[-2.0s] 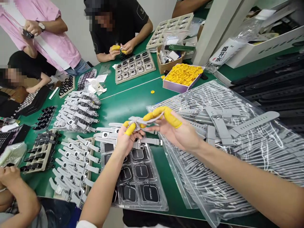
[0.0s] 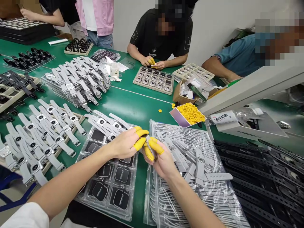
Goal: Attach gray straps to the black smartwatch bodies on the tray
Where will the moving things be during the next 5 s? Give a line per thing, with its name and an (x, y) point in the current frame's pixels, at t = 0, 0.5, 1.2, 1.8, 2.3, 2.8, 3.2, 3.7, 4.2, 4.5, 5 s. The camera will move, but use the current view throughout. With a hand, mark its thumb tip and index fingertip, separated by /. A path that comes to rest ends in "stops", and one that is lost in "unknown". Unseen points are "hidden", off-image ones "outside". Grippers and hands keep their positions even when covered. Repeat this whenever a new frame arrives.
black smartwatch body: (144, 136) (124, 120) (143, 137) (147, 138) (146, 138) (121, 134) (113, 138) stops
gray perforated strap: (147, 143) (128, 134) (139, 155) (139, 159) (140, 160) (107, 121) (100, 132) stops
gray buckle strap: (153, 152) (140, 140) (147, 145) (151, 145) (152, 146) (135, 145) (125, 146) (125, 146) hidden hidden hidden
black smartwatch body: hidden hidden hidden hidden hidden (124, 156) (124, 156) (124, 156) (130, 148) (133, 143) (139, 135)
gray perforated strap: hidden hidden hidden hidden hidden hidden hidden (162, 128) (154, 137) (164, 138) (146, 146)
left hand: (143, 140)/(149, 136) (136, 122)/(129, 121) (138, 141)/(151, 134) (145, 143)/(155, 136) (145, 145)/(153, 138) (106, 129)/(110, 132) (91, 136)/(90, 135) (92, 125)/(91, 124) (124, 163)/(123, 163) (126, 158)/(124, 160) (138, 141)/(145, 134)
right hand: (149, 139)/(148, 147) (143, 140)/(138, 149) (145, 143)/(144, 147) (149, 141)/(149, 147) (150, 140)/(149, 146) (144, 144)/(142, 146) (164, 145)/(167, 144) (165, 138)/(165, 136) (170, 143)/(162, 140) (160, 139)/(163, 136) (144, 145)/(142, 147)

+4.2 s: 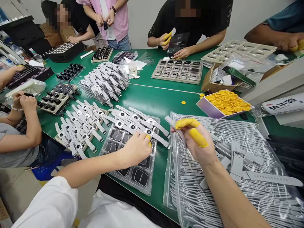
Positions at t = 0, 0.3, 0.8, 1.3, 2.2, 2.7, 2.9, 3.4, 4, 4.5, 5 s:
black smartwatch body: (149, 137) (152, 132) (158, 124) (160, 127) (149, 119) (157, 124) (159, 129) (160, 129) (159, 129) (142, 132) (145, 145)
gray perforated strap: (171, 122) (183, 124) (164, 132) (164, 131) (159, 141) (157, 146) (157, 147) (158, 144) (148, 147) (131, 127) (136, 136)
gray buckle strap: hidden hidden (167, 140) (167, 139) (161, 132) (163, 131) (162, 136) (164, 134) (161, 138) (154, 140) (159, 156)
left hand: (143, 149)/(142, 149) (145, 144)/(143, 146) (156, 129)/(164, 123) (155, 130)/(165, 123) (156, 119)/(153, 118) (158, 127)/(163, 122) (153, 132)/(167, 125) (159, 133)/(170, 124) (153, 130)/(163, 121) (131, 125)/(134, 126) (134, 132)/(132, 133)
right hand: (187, 126)/(180, 126) (178, 124)/(182, 123) (161, 130)/(160, 133) (163, 128)/(164, 135) (161, 127)/(158, 137) (160, 130)/(162, 134) (159, 132)/(160, 136) (163, 129)/(166, 135) (162, 130)/(162, 135) (164, 146)/(166, 151) (171, 149)/(175, 150)

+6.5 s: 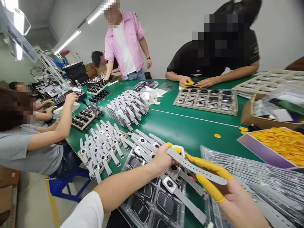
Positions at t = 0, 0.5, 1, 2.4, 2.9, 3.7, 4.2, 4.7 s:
black smartwatch body: (178, 151) (185, 157) (182, 151) (195, 164) (196, 165) (198, 163) (199, 162) (195, 165)
gray perforated strap: (197, 169) (186, 168) (188, 181) hidden (194, 183) (192, 184) (191, 186) (181, 165)
gray buckle strap: hidden (187, 170) (197, 173) (192, 167) (200, 175) (190, 174) (191, 172) (201, 157)
left hand: (185, 149)/(177, 150) (188, 159)/(187, 156) (187, 157)/(189, 153) (193, 169)/(205, 163) (197, 169)/(197, 153) unknown
right hand: (196, 180)/(198, 165) (181, 183)/(184, 169) (200, 167)/(201, 183) (200, 168)/(204, 179) (211, 170)/(199, 173) (201, 171)/(202, 175) (203, 172)/(202, 177) (197, 161)/(201, 173)

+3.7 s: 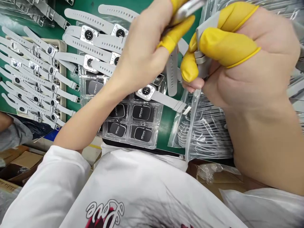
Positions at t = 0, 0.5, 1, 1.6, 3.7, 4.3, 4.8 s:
black smartwatch body: (192, 25) (197, 16) (181, 37) (162, 28) (78, 56) stops
gray perforated strap: (172, 79) (170, 82) (155, 57) (129, 14) (47, 46) stops
gray buckle strap: (205, 41) (207, 33) (196, 33) (191, 36) hidden hidden (106, 71)
right hand: (196, 40)/(202, 46) (199, 40)/(201, 51) (199, 7)/(192, 47) (201, 16)/(184, 48) unknown

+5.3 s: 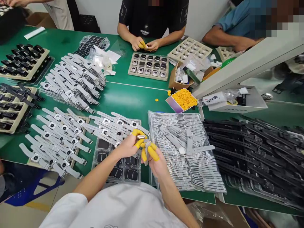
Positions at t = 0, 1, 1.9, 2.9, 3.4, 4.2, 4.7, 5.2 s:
black smartwatch body: (141, 137) (148, 146) (149, 144) (131, 125) (150, 147) (152, 147) (152, 149) (153, 151)
gray perforated strap: (147, 148) (147, 150) (152, 147) (141, 137) hidden hidden hidden hidden
gray buckle strap: (147, 156) hidden hidden (152, 152) (158, 156) (162, 157) (161, 158) hidden
left hand: (142, 143)/(144, 137) (142, 148)/(155, 143) (146, 148)/(155, 142) (133, 125)/(132, 125) (145, 149)/(157, 145) (150, 149)/(156, 146) (148, 149)/(157, 147) (149, 154)/(156, 148)
right hand: (148, 147)/(143, 149) (146, 154)/(146, 154) (150, 149)/(151, 154) (148, 155)/(145, 162) (153, 152)/(148, 155) (159, 153)/(153, 156) (157, 152)/(151, 155) (155, 154)/(153, 157)

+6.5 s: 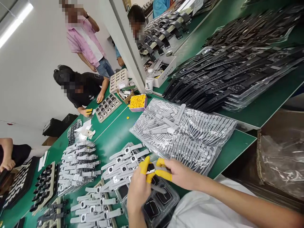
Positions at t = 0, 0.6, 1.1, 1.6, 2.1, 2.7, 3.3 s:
black smartwatch body: (151, 171) (127, 196) (122, 191) stops
gray perforated strap: (158, 189) (118, 204) (112, 197) stops
gray buckle strap: (161, 170) (136, 191) (132, 187) stops
gray watch strap: hidden (173, 123) (173, 123) (173, 123) (182, 119) (152, 170) (155, 168)
left hand: (148, 174)/(147, 158) (113, 207)/(117, 201) (109, 201)/(108, 195) (153, 189)/(154, 179) (152, 184)/(153, 182) (149, 170)/(152, 159) (150, 168)/(152, 157)
right hand: (155, 174)/(159, 174) (138, 190)/(139, 191) (149, 175)/(148, 176) (177, 129)/(182, 125) (177, 120)/(180, 118) (147, 169)/(152, 176) (150, 165)/(156, 169)

